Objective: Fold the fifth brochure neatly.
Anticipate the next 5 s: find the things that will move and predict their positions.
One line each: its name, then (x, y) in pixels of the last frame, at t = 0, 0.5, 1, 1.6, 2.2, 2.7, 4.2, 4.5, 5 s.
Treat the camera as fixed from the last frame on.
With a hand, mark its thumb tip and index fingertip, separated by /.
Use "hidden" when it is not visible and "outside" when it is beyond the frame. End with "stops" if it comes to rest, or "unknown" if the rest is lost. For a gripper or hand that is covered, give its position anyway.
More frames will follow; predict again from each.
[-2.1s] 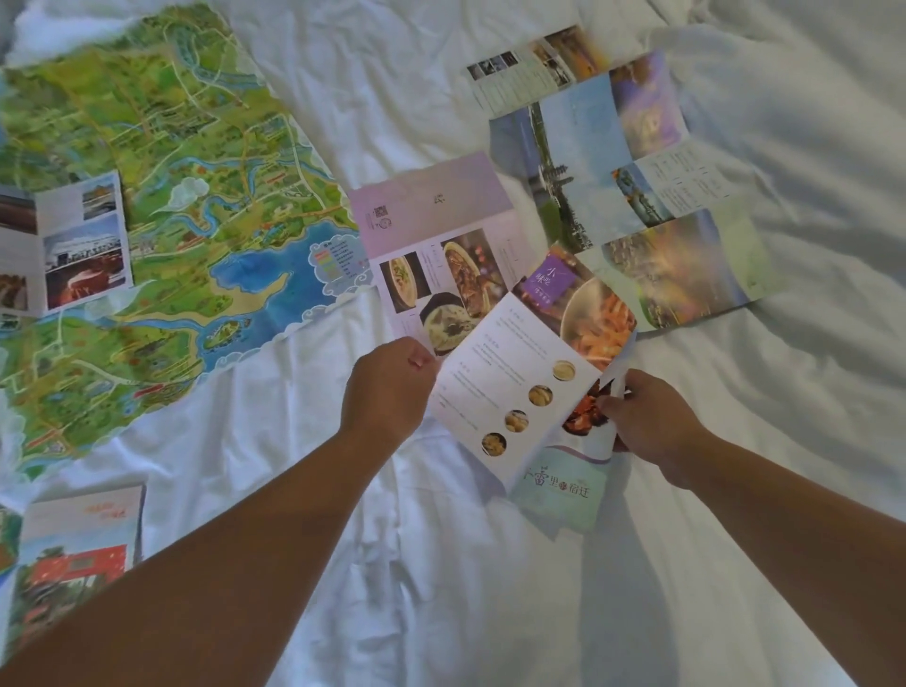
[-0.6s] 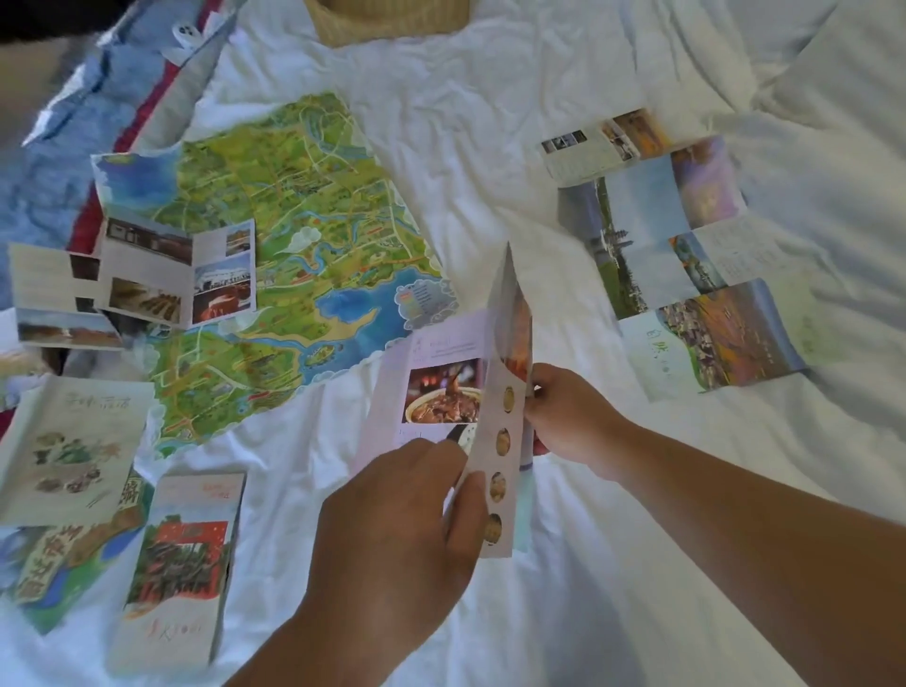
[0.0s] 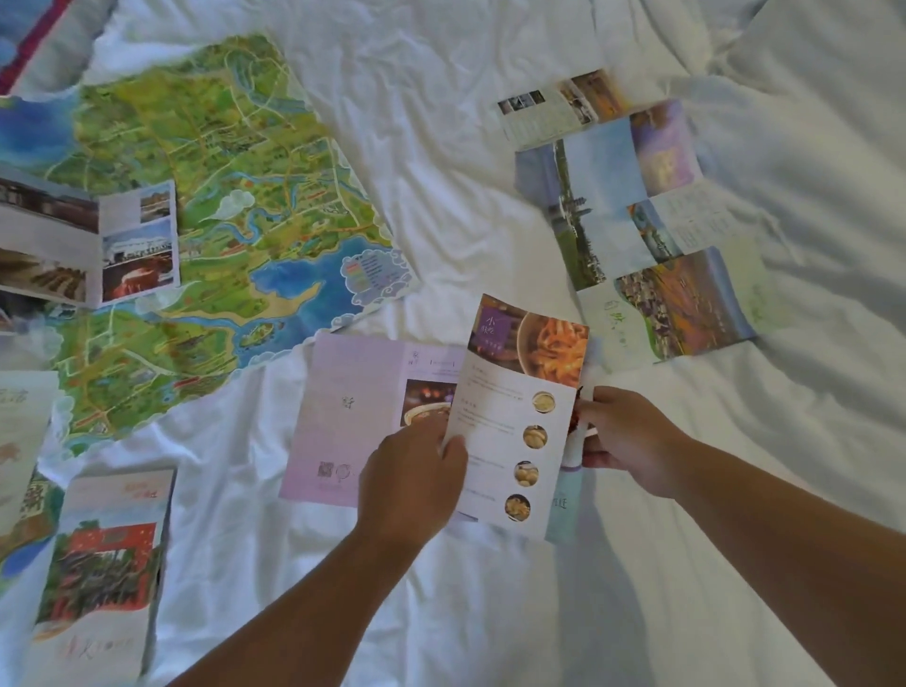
lilac food brochure with crab cover: (467, 425) (468, 425) (469, 424) (477, 425) (467, 420) (437, 414) (424, 441) stops
left hand: (451, 426)/(461, 436) (461, 435)/(463, 457) (502, 446)/(491, 456) (536, 478)/(511, 425) (409, 417)/(414, 442) (334, 415)/(339, 444) (353, 451)/(352, 440) (327, 457)/(324, 445) (293, 465)/(287, 449)
right hand: (575, 415)/(556, 413) (571, 380)/(554, 412) (588, 402)/(573, 401) (621, 401)/(608, 403) (597, 390)/(635, 372) (526, 456)/(542, 435) (500, 445)/(511, 396) (503, 455)/(516, 394) (478, 477)/(492, 403)

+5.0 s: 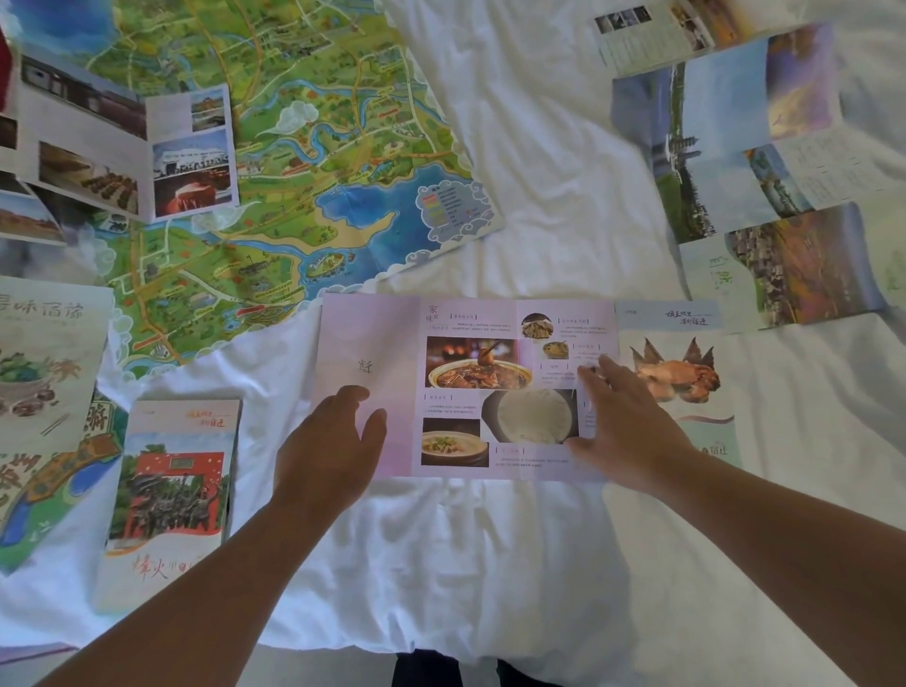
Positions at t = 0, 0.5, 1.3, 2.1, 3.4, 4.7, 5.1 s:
lilac food brochure with crab cover: (518, 388) (521, 388) (527, 368) (548, 360) (634, 391) (622, 341) (585, 353)
left hand: (375, 405)/(363, 388) (363, 420)/(341, 386) (310, 356)/(323, 311) (366, 309)/(384, 268) (635, 479)/(614, 384) (580, 425)/(611, 365) (563, 454)/(593, 380)
right hand: (566, 433)/(582, 357) (555, 457)/(563, 390) (556, 452)/(563, 383) (578, 439)/(594, 375) (702, 412)/(704, 392) (641, 338)/(612, 341) (608, 374)/(572, 344)

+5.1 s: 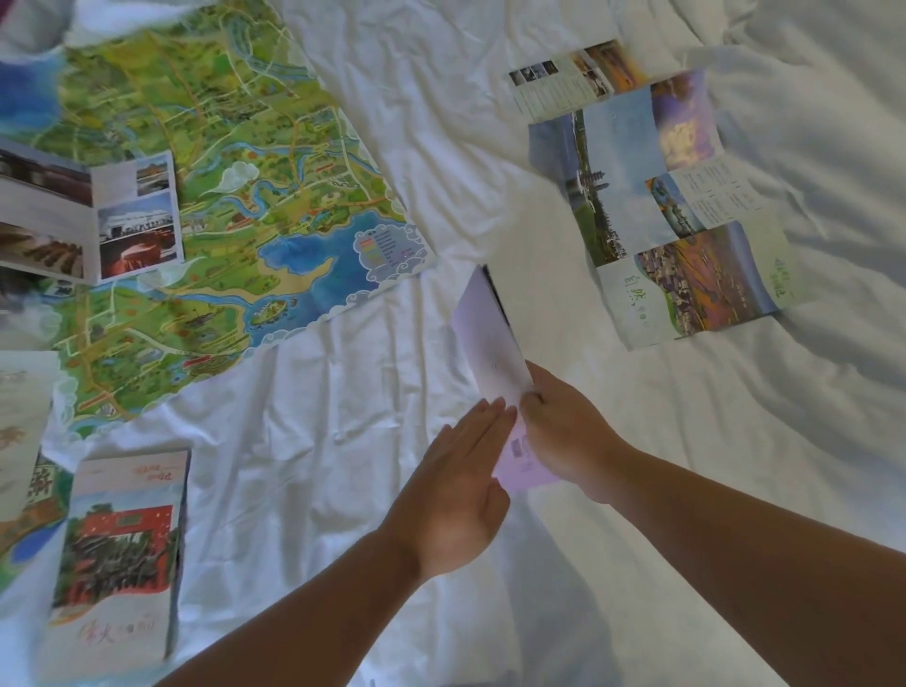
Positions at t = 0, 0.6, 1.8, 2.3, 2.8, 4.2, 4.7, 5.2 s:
lilac food brochure with crab cover: (503, 375) (420, 422) (489, 500) (489, 498) (487, 496) (148, 562) (146, 554) (151, 555)
left hand: (488, 472)/(508, 400) (361, 454)/(390, 425) (496, 479)/(471, 407) (515, 663)/(503, 592) (481, 602)/(468, 535) (40, 504)/(65, 495) (109, 571)/(99, 504) (121, 599)/(122, 522)
right hand: (526, 393)/(494, 368) (475, 446)/(422, 414) (491, 474)/(489, 398) (506, 483)/(489, 401) (507, 436)/(490, 395) (133, 499)/(117, 511) (146, 534)/(159, 510) (96, 572)/(125, 538)

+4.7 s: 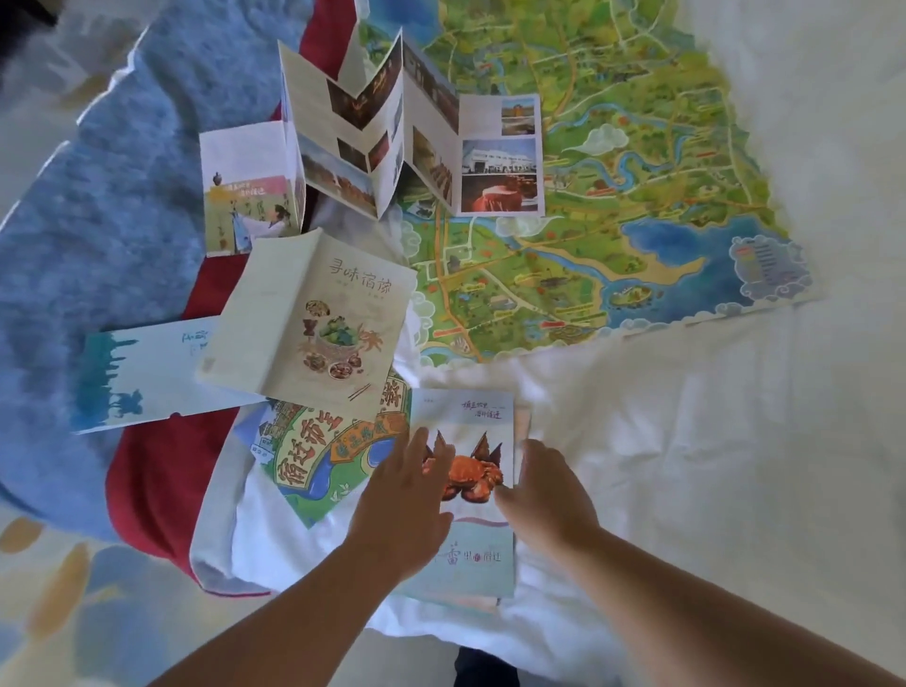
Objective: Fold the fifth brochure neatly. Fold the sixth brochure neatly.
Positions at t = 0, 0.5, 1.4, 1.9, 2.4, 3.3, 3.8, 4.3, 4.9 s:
lilac food brochure with crab cover: (462, 493) (467, 496) (462, 497) (465, 492) (468, 440) stops
accordion photo brochure with jar cover: (371, 149) (371, 149) (371, 149) (371, 149) (371, 149) (371, 149) (376, 160) (394, 170) (421, 186)
left hand: (452, 502)/(446, 435) (460, 533)/(459, 458) (436, 586)/(454, 525) (448, 449)/(442, 409) (284, 282)/(259, 251) (308, 186)/(298, 191) (260, 162)/(276, 136) (287, 180)/(305, 145) (255, 128)/(281, 99)
right hand: (504, 484)/(508, 463) (468, 506)/(479, 479) (481, 525)/(496, 433) (478, 495)/(491, 421) (534, 388)/(537, 329) (396, 213)/(426, 186) (395, 161)/(431, 181) (394, 203)/(419, 234) (411, 268)/(428, 208)

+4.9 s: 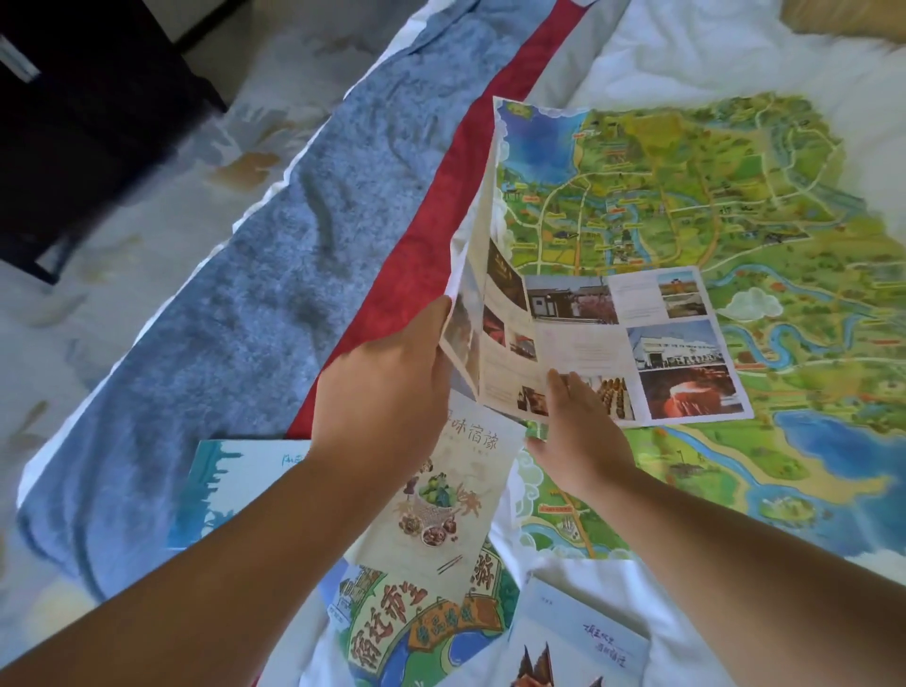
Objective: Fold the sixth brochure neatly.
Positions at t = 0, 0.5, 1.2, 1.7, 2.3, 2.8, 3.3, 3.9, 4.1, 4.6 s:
accordion photo brochure with jar cover: (545, 340) (560, 409) outside outside outside outside outside outside outside outside
left hand: (418, 340)/(444, 301) (418, 495)/(448, 436) outside outside outside outside outside outside outside outside
right hand: (525, 431)/(551, 367) (665, 480)/(644, 414) outside outside outside outside outside outside outside outside

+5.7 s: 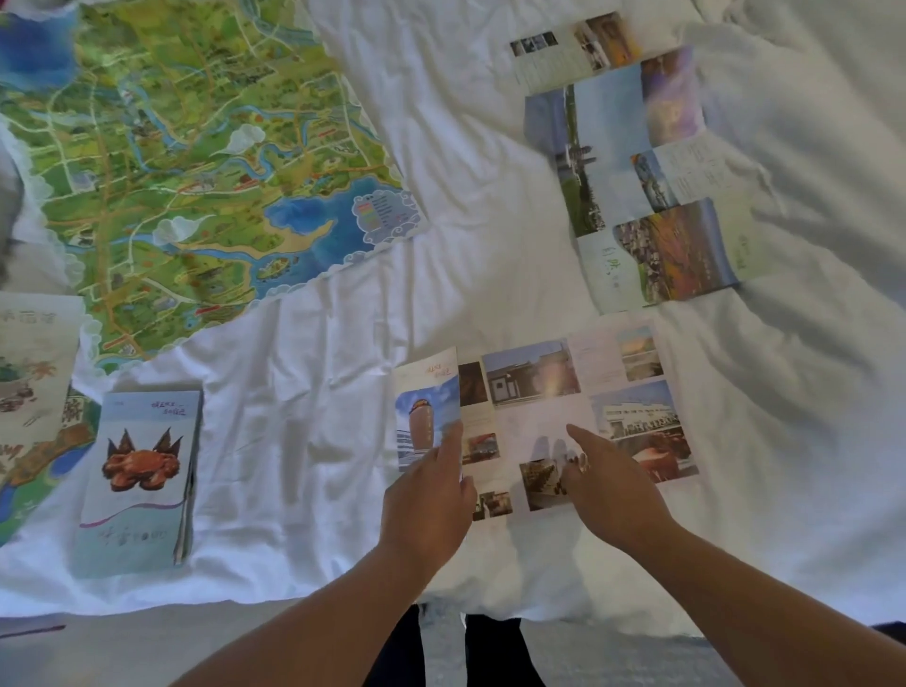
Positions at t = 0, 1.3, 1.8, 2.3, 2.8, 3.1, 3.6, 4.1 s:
accordion photo brochure with jar cover: (538, 422) (535, 427) (525, 426) (511, 422) (507, 447) (503, 449) (495, 444) (521, 462)
left hand: (461, 472)/(461, 418) (486, 522)/(485, 487) (467, 533)/(470, 526) (447, 513)/(445, 514) (425, 517)/(428, 520) (401, 519)/(420, 519) (458, 488)/(453, 495) (508, 541)/(515, 543)
right hand: (563, 458)/(563, 421) (605, 445)/(637, 413) (570, 431)/(603, 409) (501, 404)/(522, 366) (489, 435)/(510, 401) (479, 462)/(507, 407) (477, 447)/(474, 394) (554, 414)/(541, 402)

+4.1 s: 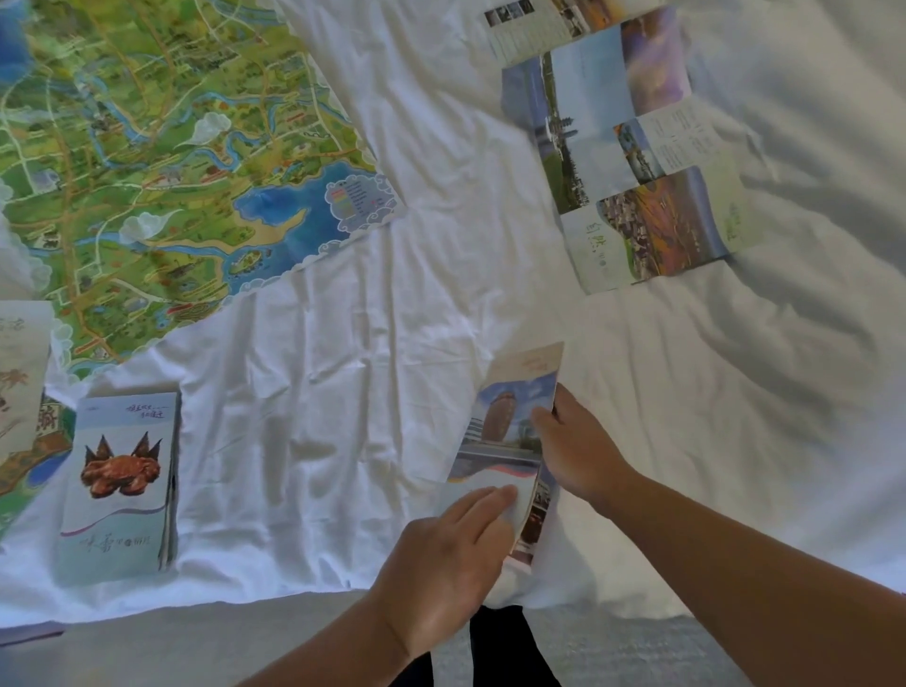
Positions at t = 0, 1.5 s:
accordion photo brochure with jar cover: (503, 453) (527, 476)
left hand: (489, 537)/(496, 539) (503, 480)/(511, 449)
right hand: (537, 402)/(524, 390) (532, 469)/(556, 424)

